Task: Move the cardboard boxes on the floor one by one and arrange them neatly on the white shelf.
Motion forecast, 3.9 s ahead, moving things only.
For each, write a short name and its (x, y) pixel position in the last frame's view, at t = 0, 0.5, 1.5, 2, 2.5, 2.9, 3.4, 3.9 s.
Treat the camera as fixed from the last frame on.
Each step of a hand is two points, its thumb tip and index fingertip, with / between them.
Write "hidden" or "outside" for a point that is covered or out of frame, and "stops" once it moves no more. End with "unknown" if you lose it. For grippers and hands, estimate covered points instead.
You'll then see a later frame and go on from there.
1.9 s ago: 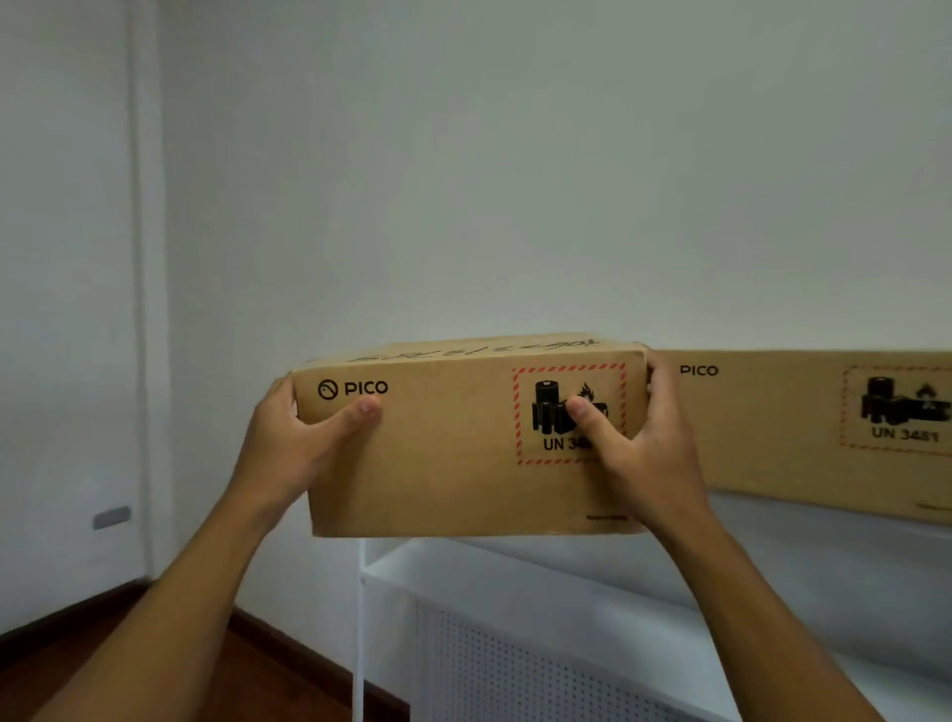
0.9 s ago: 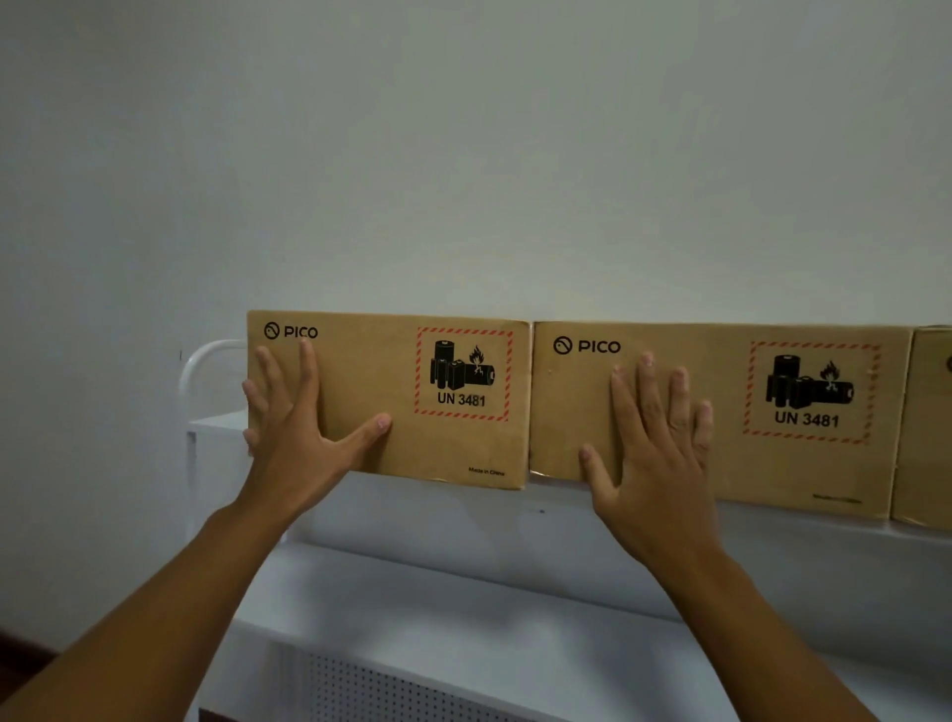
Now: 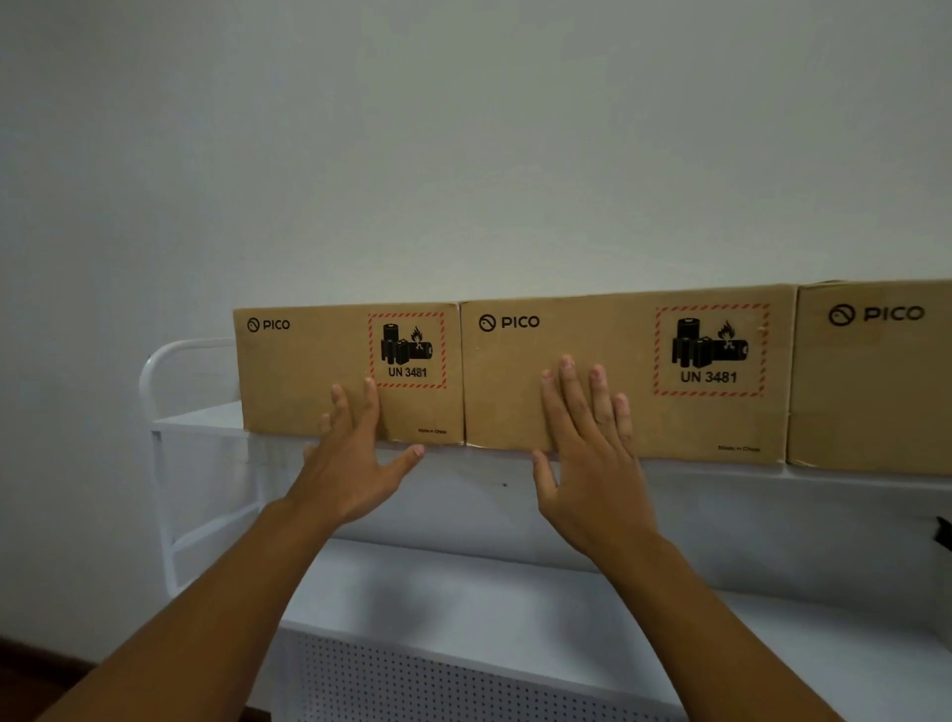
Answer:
left hand: (424, 443)/(368, 372) (554, 490)/(489, 405) outside unknown
right hand: (539, 455)/(556, 373) (774, 469)/(856, 393) outside unknown

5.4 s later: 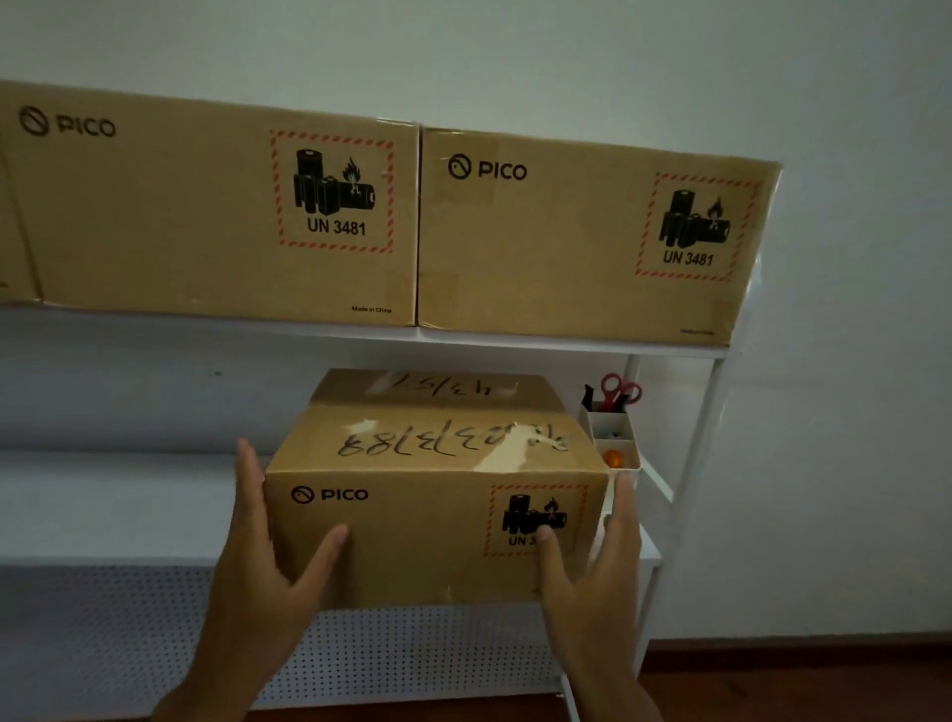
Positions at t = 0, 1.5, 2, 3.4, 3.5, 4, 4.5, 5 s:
PICO cardboard box marked 43/57: (439, 488) (478, 466) stops
PICO cardboard box marked 42/57: hidden hidden hidden hidden hidden outside outside (144, 526)
left hand: (349, 535)/(250, 443) outside unknown
right hand: (535, 528)/(615, 466) (186, 675)/outside unknown

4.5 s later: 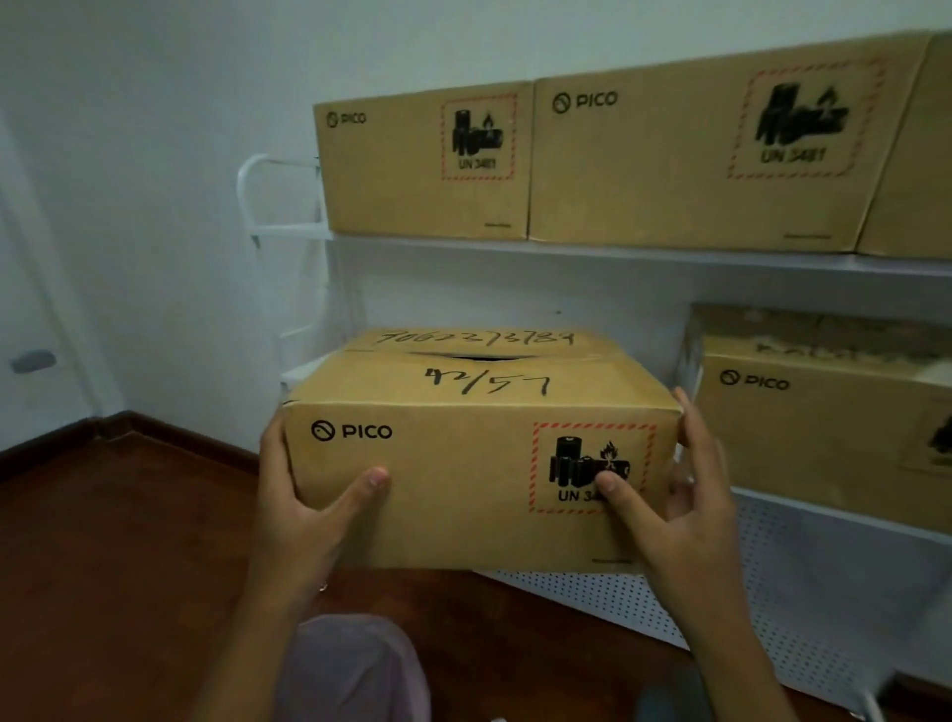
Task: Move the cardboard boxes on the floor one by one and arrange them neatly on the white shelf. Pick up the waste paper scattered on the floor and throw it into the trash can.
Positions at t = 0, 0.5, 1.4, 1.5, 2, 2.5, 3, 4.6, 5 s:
PICO cardboard box marked 42/57: (483, 451) (557, 411) (560, 378) (557, 379) (548, 375) stops
left hand: (388, 477)/(307, 399) (493, 416)/(422, 356) (636, 445)/(574, 360) (638, 443)/(575, 360) (579, 496)/(562, 467) outside outside unknown
right hand: (602, 484)/(674, 389) (661, 452)/(729, 385) (749, 459)/(807, 415) (747, 460)/(807, 417) (717, 493)/(710, 475) (583, 681)/(577, 695) outside outside outside

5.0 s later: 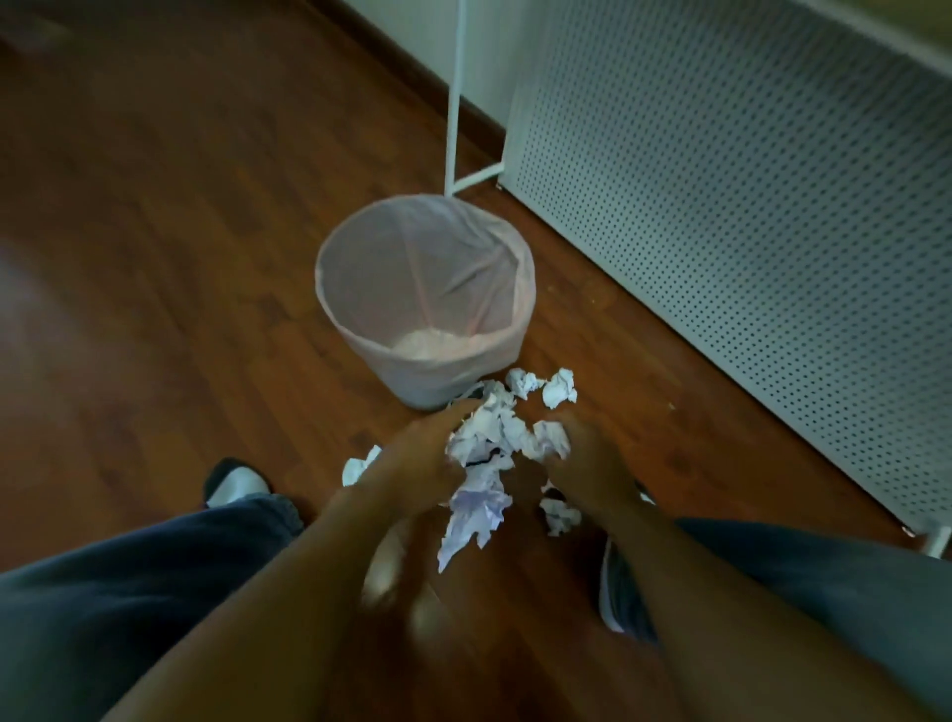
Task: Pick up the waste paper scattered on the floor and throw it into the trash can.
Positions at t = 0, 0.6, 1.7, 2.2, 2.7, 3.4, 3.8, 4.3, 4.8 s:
small crumpled white paper: (473, 438) (390, 295) (398, 339) (398, 339) hidden hidden hidden hidden hidden
long crumpled white paper: (547, 441) (500, 303) (432, 336) (432, 336) hidden hidden hidden hidden hidden
large crumpled white paper: (476, 509) (476, 509) (476, 509) (476, 509) (483, 497) (498, 442) (461, 345) (409, 280) (405, 302)
crumpled printed paper ball: (559, 514) (559, 514) (559, 514) (559, 514) (564, 513) (576, 415) (559, 368) (526, 307) (491, 274)
left hand: (462, 464)/(482, 403) (391, 305)/(385, 278) (444, 410)/(447, 414) (502, 541)/(495, 494) (488, 533)/(487, 494) (483, 465)/(487, 436) (443, 400)/(450, 354) (397, 313)/(388, 279) (382, 274)/(361, 242)
right hand: (544, 451)/(544, 423) (501, 316)/(505, 277) (513, 366)/(511, 345) (544, 498)/(560, 459) (560, 522)/(582, 508) (567, 439)/(583, 415) (550, 399)/(562, 356) (514, 330)/(534, 283) (481, 295)/(498, 254)

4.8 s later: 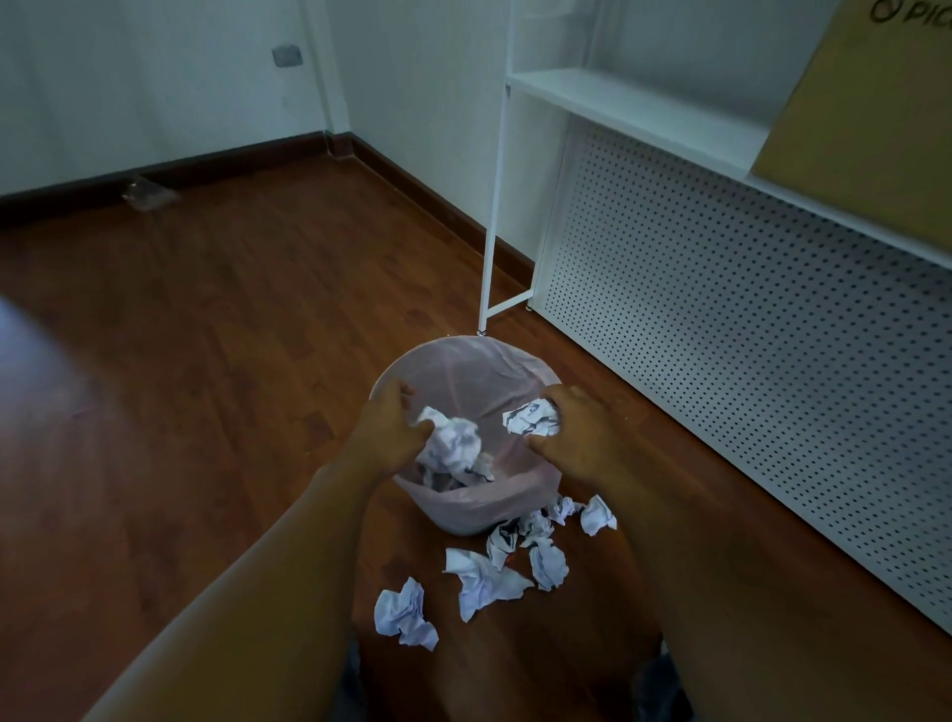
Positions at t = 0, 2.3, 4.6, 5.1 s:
large crumpled white paper: (449, 444) (457, 464) stops
crumpled white paper wad: (405, 615) (482, 562) hidden hidden
crumpled white paper ball: (547, 564) (564, 518) hidden hidden
loosely crumpled white sheet: (482, 581) (482, 581) (513, 588) (526, 604)
left hand: (430, 421)/(412, 390) (471, 592)/(469, 549) (499, 603)/(501, 581) (509, 621)/(509, 606)
right hand: (522, 441)/(537, 400) (549, 546)/(562, 526) unknown

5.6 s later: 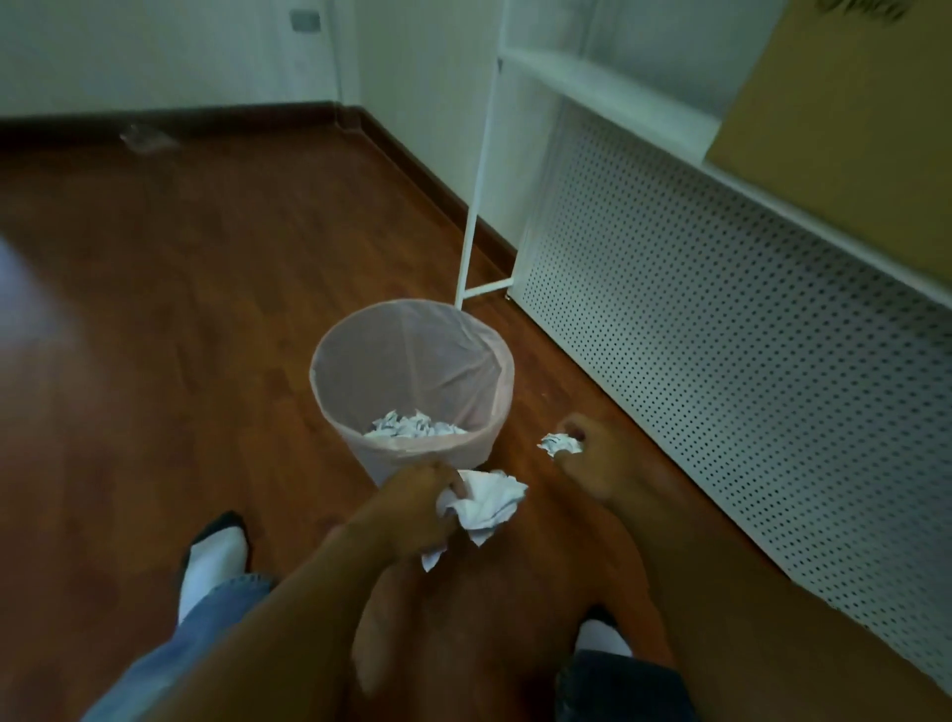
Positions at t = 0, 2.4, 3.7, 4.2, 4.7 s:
loosely crumpled white sheet: (483, 502) (388, 384) stops
crumpled red, black and white paper: hidden (501, 481) (422, 416) stops
small crumpled paper ball: hidden (560, 446) (446, 405) stops
crumpled grayish paper ball: (474, 502) (474, 502) (474, 502) (499, 457) (534, 394)
left hand: (456, 516)/(462, 494) (526, 476)/(500, 473) (430, 435)/(412, 415) (435, 417)/(423, 405) (442, 419)/(438, 423)
right hand: (556, 451)/(560, 446) (542, 435)/(548, 426) unknown

